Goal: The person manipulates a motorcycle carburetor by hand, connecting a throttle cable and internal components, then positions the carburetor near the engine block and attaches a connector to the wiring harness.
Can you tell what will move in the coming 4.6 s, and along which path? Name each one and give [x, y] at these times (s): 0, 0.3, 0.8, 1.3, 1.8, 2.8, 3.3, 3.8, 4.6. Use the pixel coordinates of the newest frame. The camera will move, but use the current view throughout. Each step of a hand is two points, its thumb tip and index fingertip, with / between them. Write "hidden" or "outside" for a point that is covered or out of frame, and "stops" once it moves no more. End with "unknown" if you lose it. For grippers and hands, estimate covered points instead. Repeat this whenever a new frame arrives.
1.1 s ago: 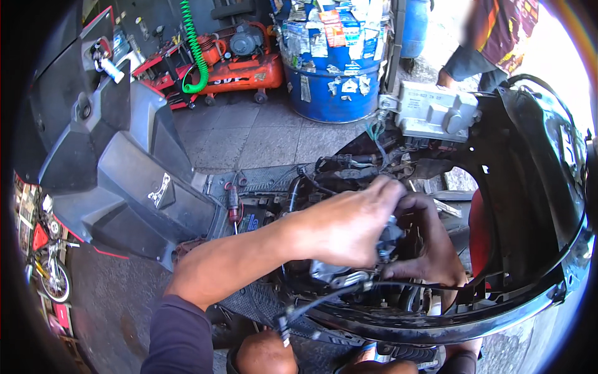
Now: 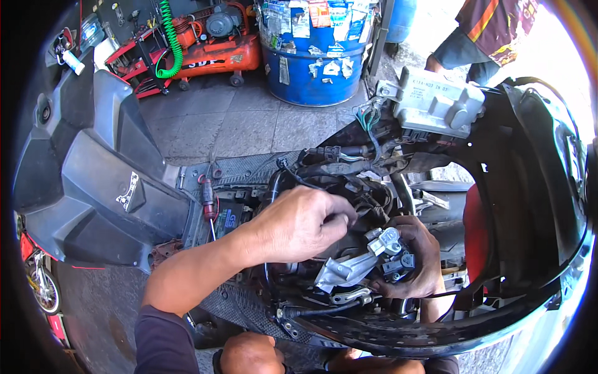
silver carburetor with intake manifold: [372, 262] [376, 261] [375, 254] [371, 250] [375, 246] [369, 247] [369, 253] [366, 250] [365, 249]
small black wired connector: hidden [360, 239] [368, 224] [366, 206] [366, 226] [366, 228] [376, 233] [378, 227] [378, 227]
black harness lead with plug: [283, 165] [283, 165] [283, 165] [283, 165] [283, 165] [283, 165] [284, 172] [284, 178] [314, 187]
left hand: [337, 227]/[346, 209] [347, 248]/[364, 231] [358, 235]/[372, 214] [359, 223]/[371, 200] [356, 237]/[358, 218] [357, 238]/[370, 213] [358, 245]/[396, 223] [278, 192]/[286, 175] [321, 205]/[311, 198]
right hand: [372, 281]/[388, 234] [374, 281]/[394, 235] [369, 281]/[394, 226] [368, 278]/[393, 226] [366, 284]/[389, 222] [368, 274]/[384, 222] [371, 275]/[389, 229] stops

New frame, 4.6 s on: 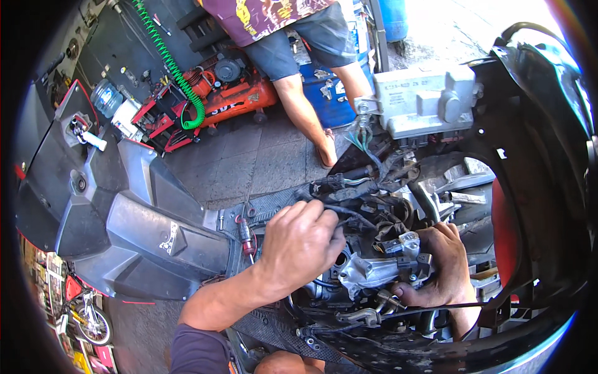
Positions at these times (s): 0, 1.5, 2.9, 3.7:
silver carburetor with intake manifold: [388, 267] [391, 268] [385, 272] [378, 253]
black harness lead with plug: [329, 215] [374, 255] [385, 251] [380, 232]
left hand: [337, 231]/[327, 226] [364, 278]/[378, 253] [372, 272]/[405, 241] [320, 220]/[325, 205]
right hand: [392, 290]/[414, 241] [385, 289]/[409, 235] [388, 290]/[406, 240] [375, 272]/[401, 216]

